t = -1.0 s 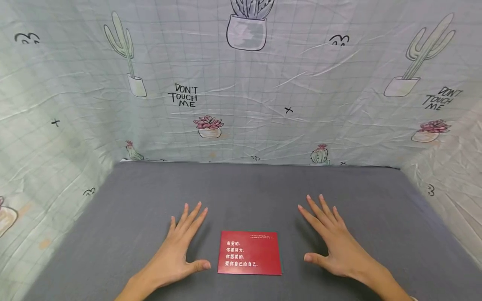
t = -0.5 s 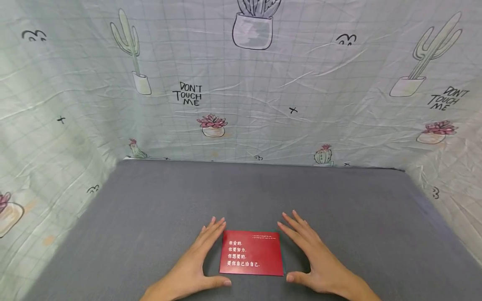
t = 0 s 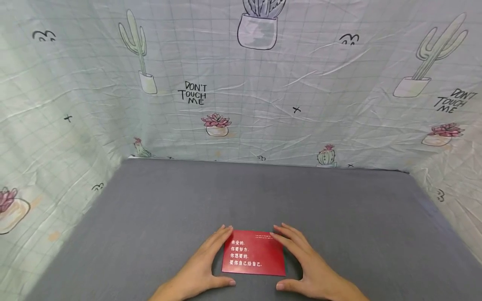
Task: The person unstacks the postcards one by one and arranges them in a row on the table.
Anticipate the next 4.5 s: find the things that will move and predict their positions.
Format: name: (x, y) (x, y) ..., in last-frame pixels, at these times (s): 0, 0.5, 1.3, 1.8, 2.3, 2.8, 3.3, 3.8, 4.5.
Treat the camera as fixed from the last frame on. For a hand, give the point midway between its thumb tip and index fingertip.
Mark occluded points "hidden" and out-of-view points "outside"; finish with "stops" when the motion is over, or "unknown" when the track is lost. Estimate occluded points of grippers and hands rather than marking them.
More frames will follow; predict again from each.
red postcard: (254, 253) (255, 252) (254, 254) (253, 254) (251, 245) (234, 224) (217, 213) (204, 205) (187, 195)
left hand: (233, 257) (234, 253) (234, 254) (233, 252) (231, 245) (213, 225) (199, 214) (187, 207) (171, 194)
right hand: (272, 260) (271, 261) (272, 259) (270, 259) (269, 253) (253, 236) (235, 223) (221, 215) (202, 201)

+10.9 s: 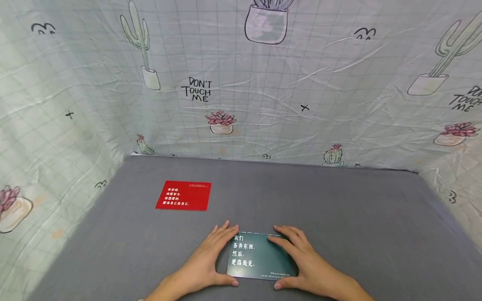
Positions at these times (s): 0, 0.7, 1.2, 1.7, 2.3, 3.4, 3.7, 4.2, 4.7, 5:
green postcard with four lines of text: (259, 256) (260, 255) (260, 252) (260, 251) (259, 249) (251, 224) (248, 215) (243, 204) (239, 199) (236, 199)
left hand: (237, 257) (238, 256) (237, 253) (237, 252) (235, 249) (228, 225) (226, 215) (224, 204) (221, 198) (219, 198)
right hand: (269, 261) (268, 262) (269, 259) (273, 260) (274, 255) (267, 231) (263, 220) (257, 208) (252, 202) (249, 200)

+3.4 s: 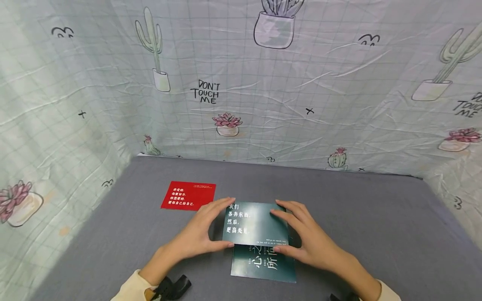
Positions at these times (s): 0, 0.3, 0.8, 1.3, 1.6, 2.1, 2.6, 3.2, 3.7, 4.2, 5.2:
green postcard with four lines of text: (255, 223) (252, 214) (248, 204) (244, 200) stops
left hand: (233, 223) (231, 214) (229, 203) (226, 198) stops
right hand: (271, 231) (268, 220) (262, 208) (257, 203) (254, 201) (253, 202) (252, 203) (252, 203) (255, 202) (266, 218) (279, 255)

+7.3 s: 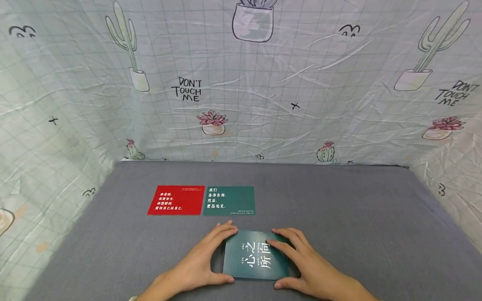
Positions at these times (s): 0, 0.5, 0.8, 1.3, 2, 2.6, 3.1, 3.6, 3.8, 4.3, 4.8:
green postcard with four large characters: (257, 254) (259, 243) (265, 233) (273, 215) (279, 200) stops
left hand: (236, 256) (239, 244) (243, 236) (252, 221) (257, 206) stops
right hand: (269, 263) (275, 251) (280, 241) (288, 223) (293, 207) stops

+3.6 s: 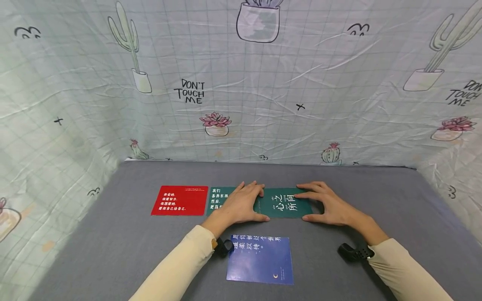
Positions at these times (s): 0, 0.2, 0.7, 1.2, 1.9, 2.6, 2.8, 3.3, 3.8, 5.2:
left hand: (265, 209) (265, 209) (264, 209) (264, 209) (264, 205) (243, 227) (239, 240) (238, 253) (239, 256) (242, 260)

